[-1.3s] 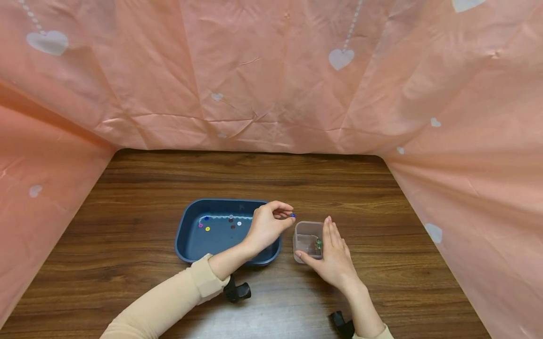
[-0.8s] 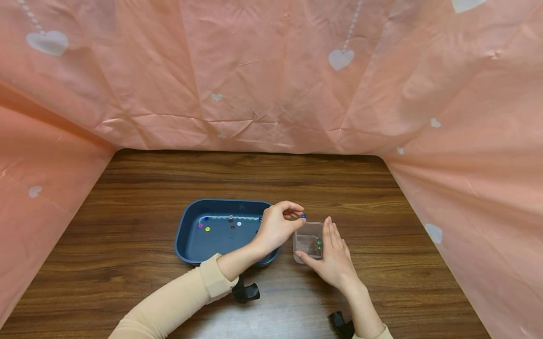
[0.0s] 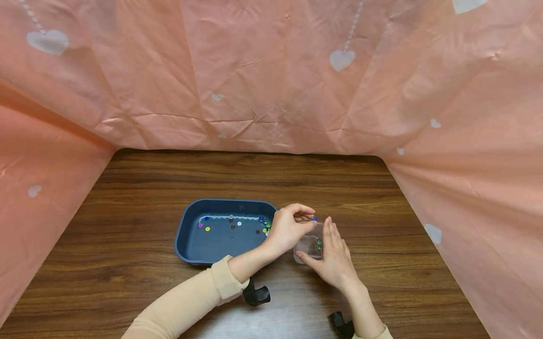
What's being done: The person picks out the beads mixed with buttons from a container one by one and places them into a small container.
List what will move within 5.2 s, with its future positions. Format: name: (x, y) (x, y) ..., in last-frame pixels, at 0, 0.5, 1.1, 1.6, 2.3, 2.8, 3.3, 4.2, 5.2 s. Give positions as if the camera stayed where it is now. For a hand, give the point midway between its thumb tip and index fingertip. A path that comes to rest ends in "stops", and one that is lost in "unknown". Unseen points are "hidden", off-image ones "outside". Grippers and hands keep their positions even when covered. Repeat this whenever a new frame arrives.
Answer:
blue glass bead: (315, 219) (319, 219) (308, 238) stops
left hand: (321, 218) (325, 218) (326, 217) (325, 216) (320, 215) (314, 214) (305, 214) (291, 211) (279, 210)

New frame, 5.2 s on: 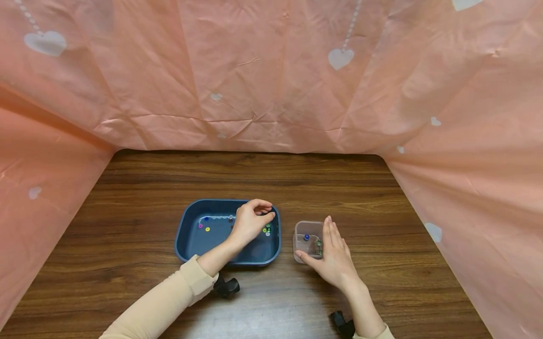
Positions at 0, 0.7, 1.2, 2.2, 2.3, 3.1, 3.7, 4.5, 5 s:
left hand: (279, 210) (272, 210) (270, 211) (270, 214) (270, 215) (268, 219) stops

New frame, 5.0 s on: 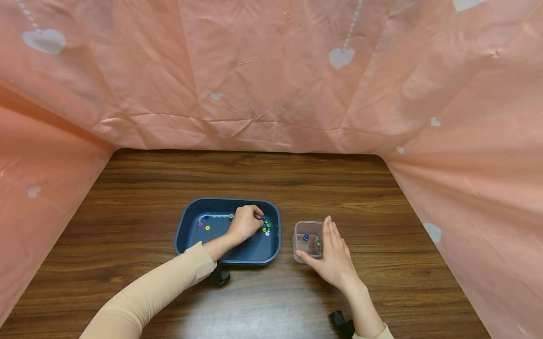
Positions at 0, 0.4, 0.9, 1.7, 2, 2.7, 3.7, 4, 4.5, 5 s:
blue glass bead: (261, 218) (261, 216) (264, 217) (271, 215) (274, 214) (284, 218) (303, 220) (308, 223) (315, 225) (317, 225)
left hand: (268, 219) (268, 217) (272, 217) (278, 215) (281, 216) (291, 217) (309, 219) (314, 222) (321, 224) (324, 224)

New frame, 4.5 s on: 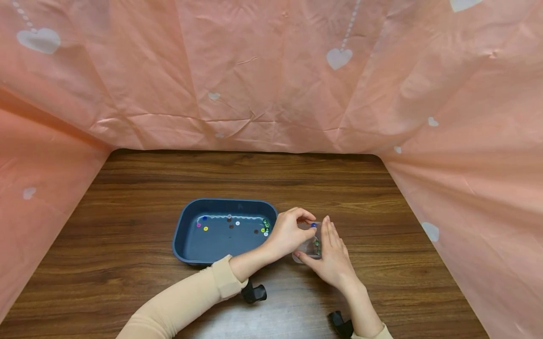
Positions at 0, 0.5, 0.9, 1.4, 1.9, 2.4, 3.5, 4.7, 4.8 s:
blue glass bead: (314, 225) (316, 225) hidden hidden hidden (296, 242) stops
left hand: (320, 224) (322, 224) (321, 224) (320, 224) (316, 221) (312, 220) (302, 216) (289, 212) (288, 212)

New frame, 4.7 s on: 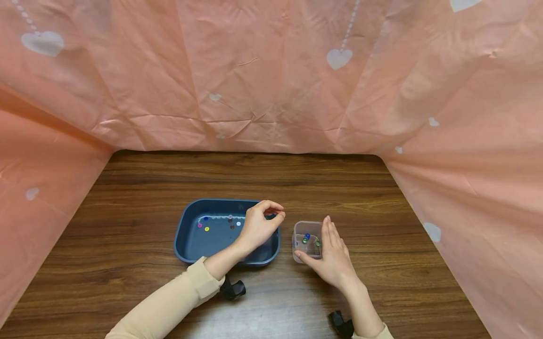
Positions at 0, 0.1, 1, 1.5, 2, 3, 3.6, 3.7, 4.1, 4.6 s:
left hand: (289, 212) (288, 212) (279, 215) (277, 218) (277, 223) (277, 229) (274, 230) stops

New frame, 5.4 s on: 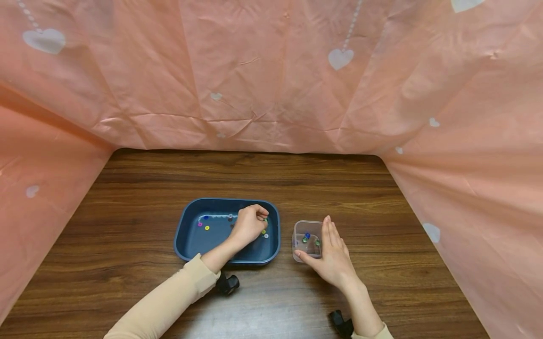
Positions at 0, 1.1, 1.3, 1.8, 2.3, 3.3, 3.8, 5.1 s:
green glass bead: (265, 218) (278, 215) (281, 215) (287, 215) (292, 217) (311, 222) (314, 226) hidden
left hand: (273, 219) (286, 214) (288, 214) (295, 214) (299, 215) (317, 220) (321, 223) (297, 214)

